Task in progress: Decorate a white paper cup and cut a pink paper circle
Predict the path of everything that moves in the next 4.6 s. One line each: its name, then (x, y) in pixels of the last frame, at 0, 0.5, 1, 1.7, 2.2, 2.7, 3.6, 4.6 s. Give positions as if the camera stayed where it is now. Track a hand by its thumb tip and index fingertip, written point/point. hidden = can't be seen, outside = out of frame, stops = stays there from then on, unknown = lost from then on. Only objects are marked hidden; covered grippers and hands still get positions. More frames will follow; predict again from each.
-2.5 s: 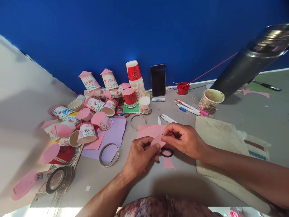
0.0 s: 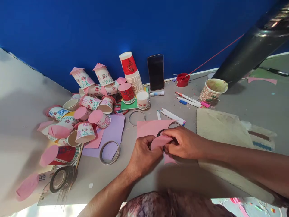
pink paper circle: (161, 142) (162, 144) (155, 137) (150, 132) (138, 127) (126, 123) (135, 126) (135, 129)
black-handled scissors: (162, 133) (162, 133) (162, 133) (162, 133) (158, 142) (162, 134) (164, 141) (161, 142)
left hand: (160, 148)/(157, 152) (162, 148)/(162, 152) (157, 142)/(157, 145) (150, 135)/(148, 137) (137, 131)/(137, 132) (124, 127)/(125, 130) (133, 129)/(134, 131) (134, 132)/(136, 130)
right hand: (168, 146)/(171, 147) (167, 147)/(170, 148) (165, 135)/(163, 132) (166, 128)/(163, 130) (166, 145)/(166, 139) (167, 138)/(169, 140) (159, 156)/(170, 150) (156, 157)/(174, 150)

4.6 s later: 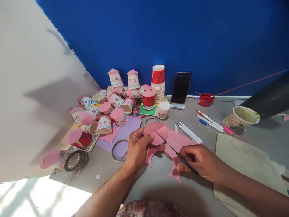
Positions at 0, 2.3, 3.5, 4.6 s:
pink paper circle: (156, 133) (148, 129) (177, 130) hidden
black-handled scissors: (177, 154) (176, 147) (175, 156) (172, 157)
left hand: (156, 135)/(157, 135) (149, 130)/(147, 135) (182, 133)/(175, 132) unknown
right hand: (172, 167)/(190, 166) (176, 153)/(188, 157) (174, 159)/(177, 152) (174, 165)/(168, 150)

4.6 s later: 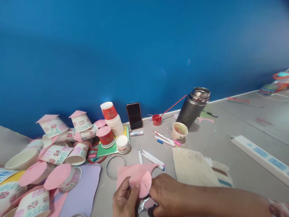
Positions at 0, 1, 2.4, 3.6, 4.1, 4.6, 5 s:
pink paper circle: hidden (138, 179) (139, 181) (142, 185) (142, 188) (143, 192) (147, 197)
right hand: outside/(141, 197) (145, 173)/(153, 184) (147, 177)/(151, 180) (144, 176)/(151, 180) (145, 179)/(152, 183) (147, 184)/(152, 187) (146, 185)/(150, 187)

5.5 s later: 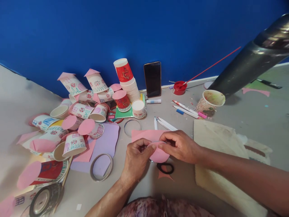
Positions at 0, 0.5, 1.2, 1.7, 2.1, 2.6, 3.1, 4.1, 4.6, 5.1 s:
pink paper circle: (159, 153) (159, 152) (161, 157) (155, 148) (157, 149) (157, 144) (157, 150) (157, 153) (158, 153) (159, 149)
left hand: (156, 145)/(153, 151) (156, 144)/(154, 150) (159, 147)/(155, 152) (151, 140)/(150, 145) (152, 142)/(153, 146) (155, 141)/(149, 142) (153, 142)/(151, 144) (155, 144)/(149, 141) (155, 144)/(150, 142) (155, 144)/(150, 137)
right hand: (159, 145)/(165, 149) (159, 145)/(166, 149) (159, 146)/(164, 150) (157, 149)/(169, 153) (158, 146)/(163, 148) (162, 138)/(165, 143) (159, 143)/(166, 148) (157, 144)/(164, 150) (157, 144)/(162, 147) (159, 139)/(164, 146)

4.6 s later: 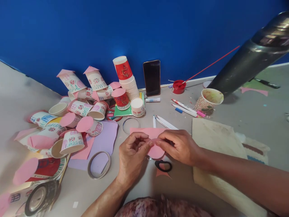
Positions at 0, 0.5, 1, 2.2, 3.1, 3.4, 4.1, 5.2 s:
pink paper circle: (156, 149) (157, 146) (153, 143) (155, 147) (157, 150) (155, 148) (148, 144) (145, 159)
left hand: (153, 141)/(148, 139) (153, 141)/(148, 135) (152, 137)/(149, 142) (152, 139)/(150, 145) (153, 143)/(153, 145) (152, 141)/(150, 145) (151, 140)/(148, 140) (145, 149)/(144, 149)
right hand: (155, 141)/(160, 145) (157, 136)/(162, 144) (157, 137)/(162, 144) (154, 140)/(160, 144) (158, 140)/(160, 146) (160, 136)/(161, 143) (157, 149)/(148, 147) (179, 107)/(179, 114)

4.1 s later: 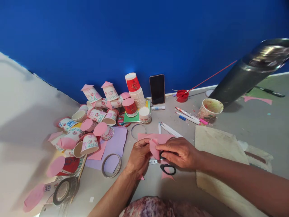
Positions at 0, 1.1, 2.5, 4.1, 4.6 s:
pink paper circle: (154, 148) (152, 160) (157, 169) hidden hidden
pink paper sheet with cutouts: (157, 137) (157, 137) (152, 143) (139, 151) (139, 151)
white marker with teal end: (159, 128) (159, 128) (159, 128) (161, 135) (162, 137)
left hand: (157, 144)/(155, 145) (152, 151)/(151, 152) (157, 161)/(155, 160) unknown
right hand: (162, 153)/(155, 150) (182, 116)/(182, 122) (178, 138)/(180, 137) (165, 145)/(162, 148) (169, 73)/(160, 78)

